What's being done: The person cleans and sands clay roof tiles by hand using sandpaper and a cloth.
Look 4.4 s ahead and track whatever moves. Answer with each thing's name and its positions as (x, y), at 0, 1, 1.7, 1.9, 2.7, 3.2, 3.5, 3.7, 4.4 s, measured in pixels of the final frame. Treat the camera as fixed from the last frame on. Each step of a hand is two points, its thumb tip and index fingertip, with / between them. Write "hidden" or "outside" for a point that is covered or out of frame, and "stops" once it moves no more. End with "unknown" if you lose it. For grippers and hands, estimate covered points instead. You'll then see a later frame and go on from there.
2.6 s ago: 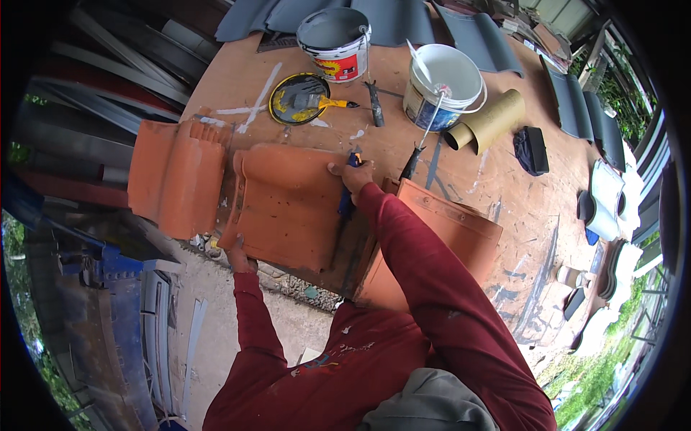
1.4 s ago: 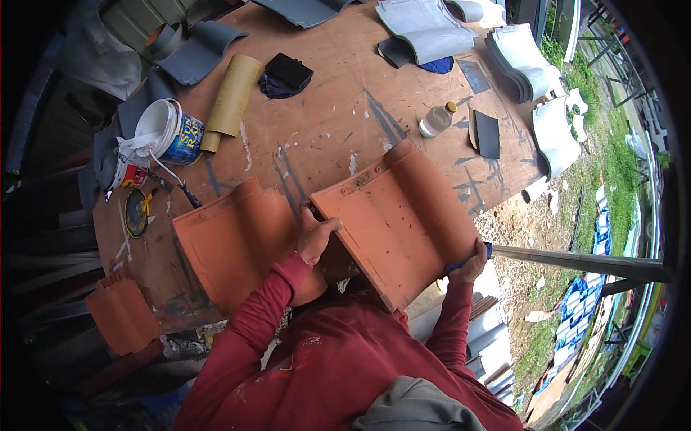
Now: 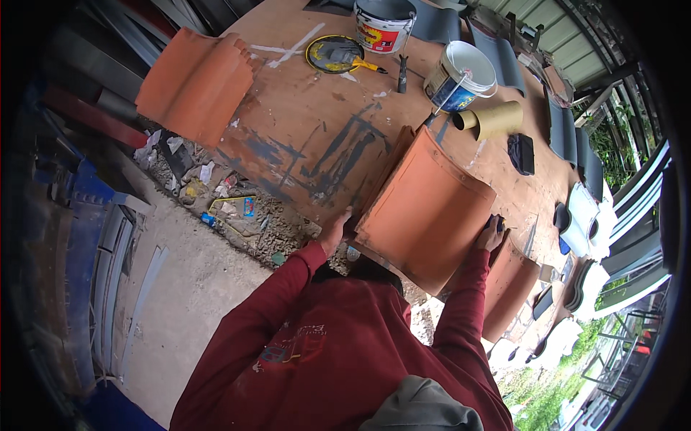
terracotta roof tile stack: (426, 210) (409, 210) (306, 131) (312, 142) (312, 147) stops
left hand: (348, 209)/(354, 210) (357, 184)/(354, 211) (255, 129)/(255, 113) (274, 150)/(279, 111) (287, 124)/(284, 114) (193, 143)/(199, 126) (210, 138)/(218, 131) (213, 140)/(214, 137) (175, 100)/(181, 104)
right hand: (504, 220)/(505, 220) (481, 242)/(472, 229) (398, 174)/(391, 171) (393, 171)/(387, 171) (354, 203)/(360, 206) (355, 195)/(369, 203) (357, 192)/(374, 199) (359, 193)/(377, 199) (356, 202)/(375, 204)

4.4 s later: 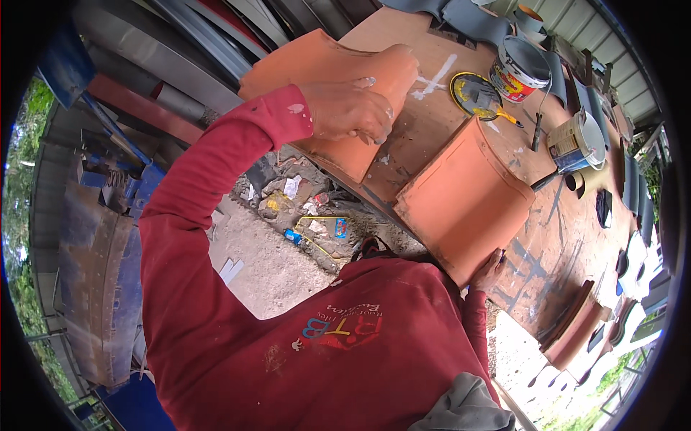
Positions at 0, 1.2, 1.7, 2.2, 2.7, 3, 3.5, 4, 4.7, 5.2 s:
terracotta roof tile: (578, 329) (578, 329) (578, 329) (578, 329) (578, 329) (578, 329) (578, 329) (575, 332) (600, 349) (617, 353)
terracotta roof tile stack: (466, 199) (498, 204) stops
dark blue cloth: hidden (519, 326) (563, 354) (584, 303) (582, 303) (538, 368) (524, 366) (537, 366) (549, 365) (585, 362)
left hand: (357, 130)/(367, 138) (350, 204)/(335, 188) (541, 297)/(546, 288) (553, 278)/(558, 270) (553, 276)/(558, 269) (552, 273)/(558, 266) (574, 260)/(569, 251) (587, 284)/(588, 276) (620, 322)/(625, 314) (629, 337)/(638, 326)
right hand: (492, 253)/(501, 253) (521, 324)/(522, 312) (563, 356)/(570, 348) (582, 298)/(587, 296) (573, 306)/(580, 295) (536, 368)/(539, 361) (524, 368)/(525, 365) (543, 364)/(542, 360) (554, 371)/(549, 365) (591, 363)/(592, 355)

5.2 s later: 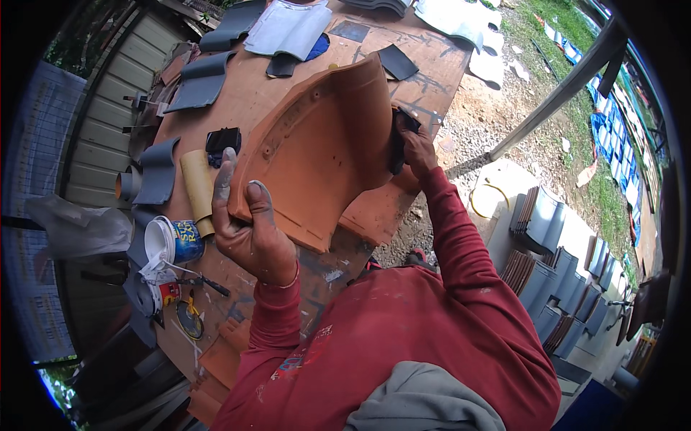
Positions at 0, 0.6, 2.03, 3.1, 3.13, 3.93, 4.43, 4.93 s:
terracotta roof tile: (318, 151) (287, 163) (300, 155) (294, 170) (292, 168) (303, 166) (297, 167) (284, 215)
dark blue cloth: (403, 135) (352, 119) (340, 189) (342, 238) (340, 242) (346, 231) (345, 252) (369, 219)
left hand: (253, 184)/(228, 161) (213, 196)/(203, 172) (212, 149)/(219, 126) (199, 155)/(192, 143) (197, 154)/(191, 142) (209, 152)/(206, 140) (202, 165)/(192, 155) (242, 266)/(217, 258)
right hand: (402, 117)/(392, 116) (349, 124)/(361, 93) (338, 213)/(323, 189) (353, 236)/(352, 220) (352, 241)/(349, 223) (345, 254)/(341, 236) (348, 278)/(341, 249) (372, 210)/(368, 205)

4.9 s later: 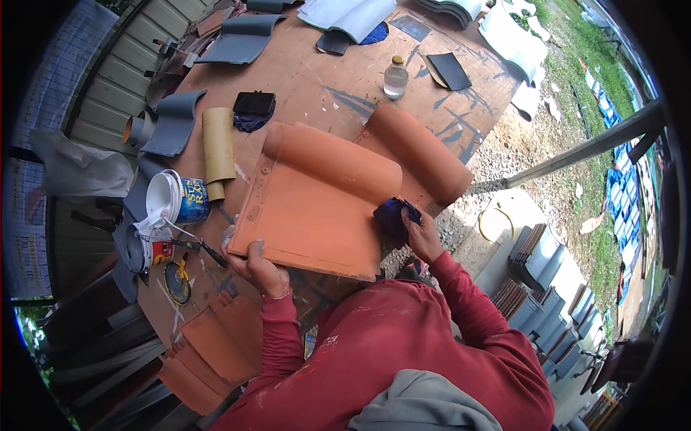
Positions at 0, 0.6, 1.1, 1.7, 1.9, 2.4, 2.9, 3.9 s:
terracotta roof tile: (318, 199) (340, 223) (327, 233) (338, 225) (338, 227) (340, 221) stops
dark blue cloth: (395, 220) (417, 157) (435, 143) (455, 117) stops
black sandpaper sheet: (448, 71) (448, 71) (448, 71) (453, 68) (463, 64) (431, 203) (414, 222) (413, 230)
left hand: (259, 244)/(231, 230) (287, 272)/(278, 269) (289, 277)/(285, 274) (322, 274)/(325, 271) (330, 274)/(333, 271) (349, 268)/(361, 261) (361, 262)/(367, 256) (373, 263)/(378, 257)
right hand: (403, 212)/(397, 206) (419, 155)/(413, 152) (446, 125)/(444, 129) (460, 76)/(473, 75) (477, 69)/(483, 65) (442, 220)/(436, 199) (424, 241)/(411, 220) (410, 247)/(398, 224)

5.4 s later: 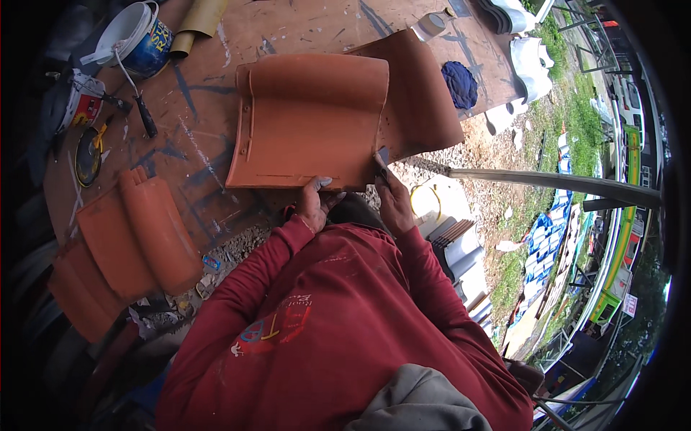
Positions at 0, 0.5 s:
right hand: (381, 174)/(378, 155) (366, 212)/(351, 186)

